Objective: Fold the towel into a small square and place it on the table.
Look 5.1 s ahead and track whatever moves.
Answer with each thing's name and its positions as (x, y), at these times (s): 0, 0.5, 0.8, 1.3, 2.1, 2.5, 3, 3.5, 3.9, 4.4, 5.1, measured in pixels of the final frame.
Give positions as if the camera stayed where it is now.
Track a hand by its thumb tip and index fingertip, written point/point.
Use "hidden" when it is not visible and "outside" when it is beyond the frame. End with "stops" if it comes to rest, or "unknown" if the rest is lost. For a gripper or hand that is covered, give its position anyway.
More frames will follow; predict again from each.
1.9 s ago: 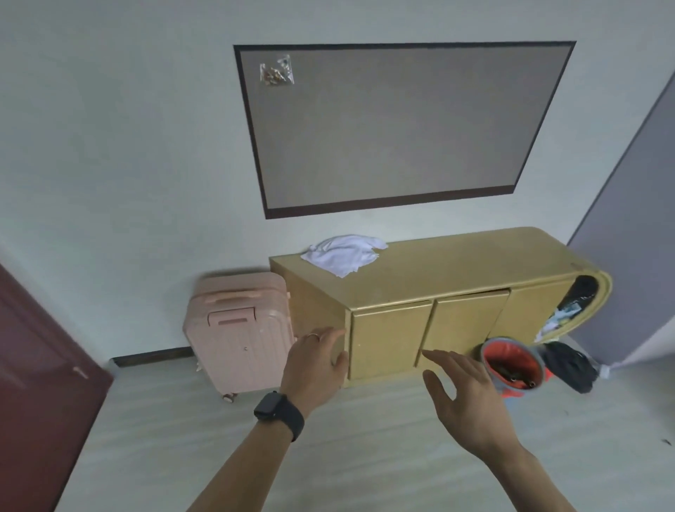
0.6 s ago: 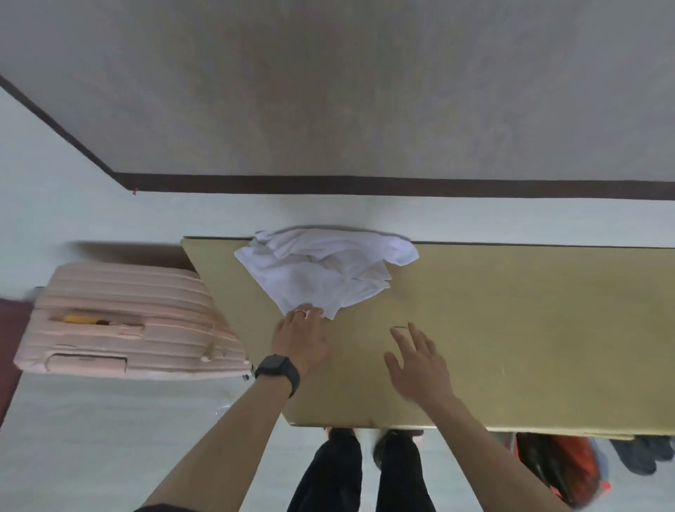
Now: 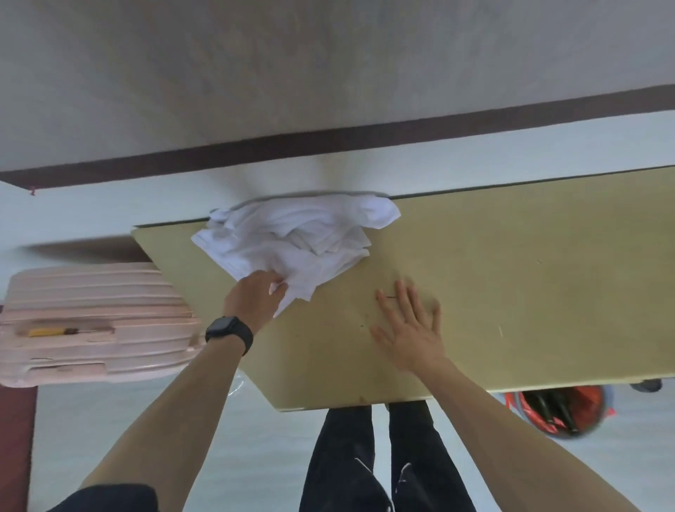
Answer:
small white towel: (269, 253) (249, 256) (278, 239) (437, 205) (535, 396) (488, 323) (467, 286) (456, 292) stops
left hand: (282, 282)/(278, 285) (243, 184)/(251, 193) (246, 94)/(248, 119) (344, 94)/(354, 103) (426, 379)/(417, 377) (410, 276)/(403, 281) (402, 277)/(404, 277) (390, 324)/(386, 321) (387, 318)/(386, 316) (388, 318)/(386, 317) (399, 335)/(407, 320)
right hand: (375, 325)/(383, 289) (302, 235)/(334, 182) (274, 132)/(291, 135) (577, 176)/(557, 173) (629, 345)/(635, 357) (556, 261)/(554, 266) (532, 268)/(529, 270) (521, 305)/(523, 306) (524, 298)/(521, 299) (522, 301)/(520, 303) (516, 324)/(510, 317)

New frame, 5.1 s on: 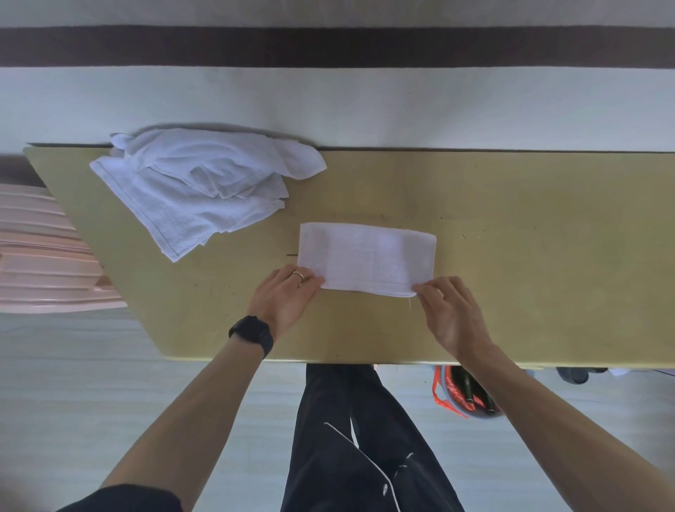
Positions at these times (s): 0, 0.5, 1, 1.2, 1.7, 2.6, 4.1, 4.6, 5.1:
small white towel: (366, 259) (365, 264) (365, 259) (366, 259) (365, 261) (366, 263) (367, 267) (364, 300) (364, 275)
left hand: (306, 296)/(315, 281) (310, 296)/(314, 290) (391, 299)/(390, 298) (380, 302)/(386, 301) (384, 299)/(390, 299) (385, 306)/(392, 303) (351, 356)/(350, 321) (321, 354)/(338, 354) (340, 265)/(341, 260)
right hand: (428, 298)/(422, 290) (423, 303)/(424, 297) (433, 304)/(431, 300) (437, 305)/(433, 302) (435, 306)/(433, 303) (435, 309)/(433, 304) (374, 364)/(383, 322) (393, 362)/(383, 356) (399, 271)/(397, 268)

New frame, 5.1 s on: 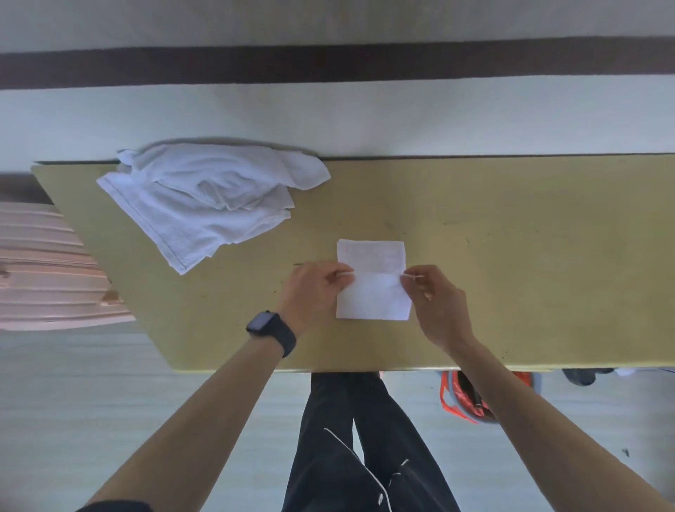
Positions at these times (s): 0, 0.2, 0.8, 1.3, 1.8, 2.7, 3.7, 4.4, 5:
small white towel: (372, 283) (374, 275) (374, 263) (373, 261) (372, 264) (363, 285) (362, 282) (363, 287) outside
left hand: (348, 274)/(349, 269) (352, 245)/(352, 240) (345, 229)/(347, 226) (345, 237)/(331, 226) (353, 281)/(338, 255) (337, 300)/(326, 285) (336, 282)/(307, 257) (341, 282)/(333, 283) outside
right hand: (407, 278)/(405, 276) (410, 254)/(403, 250) (405, 235)/(396, 233) (410, 249)/(418, 247) (398, 283)/(406, 277) (397, 299)/(405, 294) (377, 282)/(408, 250) (376, 277)/(382, 275) outside

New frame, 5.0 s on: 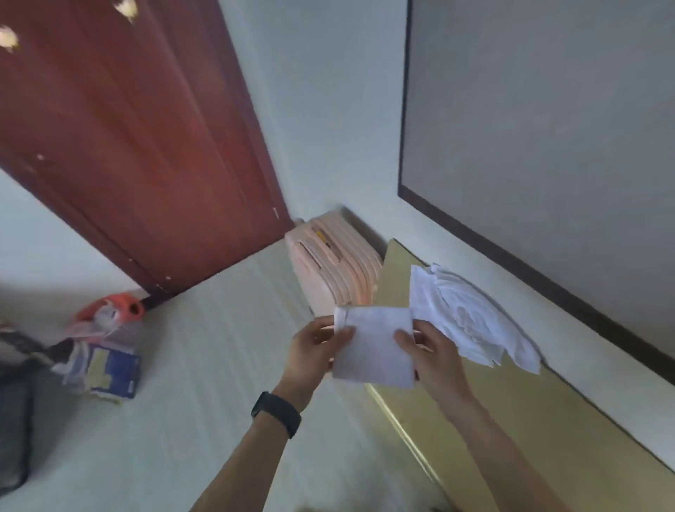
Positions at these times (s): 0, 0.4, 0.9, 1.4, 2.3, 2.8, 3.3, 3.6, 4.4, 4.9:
small white towel: (373, 345) outside outside outside outside outside outside outside outside outside
left hand: (354, 333)/(349, 330) outside outside outside outside outside outside outside outside outside
right hand: (398, 335)/(398, 335) (40, 376)/(40, 372) outside outside outside outside outside outside outside outside

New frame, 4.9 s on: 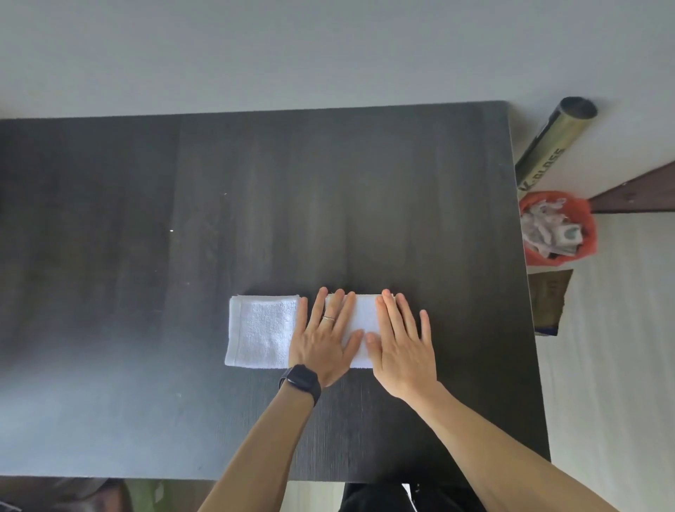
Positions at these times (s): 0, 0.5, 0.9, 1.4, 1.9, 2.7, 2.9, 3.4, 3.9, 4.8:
small white towel: (364, 327) (374, 342) (374, 342) hidden hidden hidden hidden hidden hidden hidden
left hand: (358, 331)/(346, 296) (369, 340)/(364, 300) outside unknown
right hand: (374, 333)/(385, 300) (411, 343)/(416, 308) outside unknown

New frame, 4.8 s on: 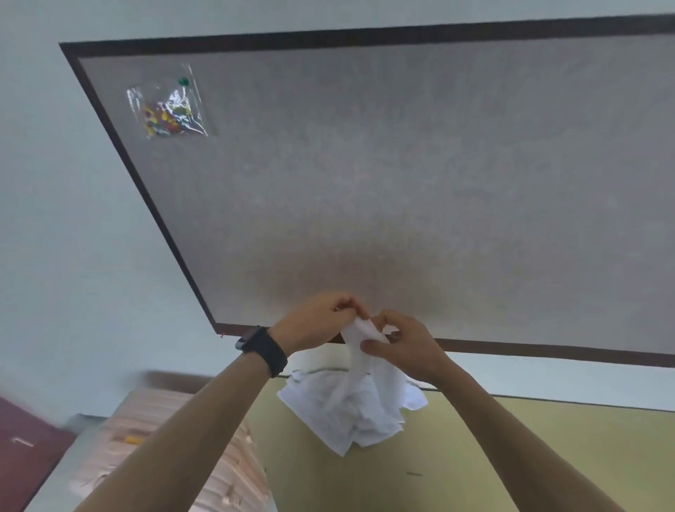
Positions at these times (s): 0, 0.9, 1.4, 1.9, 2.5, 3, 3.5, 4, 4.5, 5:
small white towel: (369, 364) (511, 433) outside outside (474, 457) (463, 464) (464, 470) (462, 475) (463, 479) (463, 480)
left hand: (356, 310)/(367, 320) (470, 373)/(467, 378) (457, 465)/(454, 468) (448, 501)/(449, 507) (423, 423)/(420, 423) (416, 475)/(408, 477) (416, 487)/(410, 485) (417, 498)/(412, 494) (413, 503)/outside (414, 504)/(404, 496)
right hand: (363, 345)/(375, 337) (551, 413)/(550, 414) outside outside (528, 435)/(524, 440) (522, 489)/(519, 490) (528, 499)/(523, 500) (528, 502)/(523, 500) (528, 507)/(527, 511) (527, 509)/(530, 508)

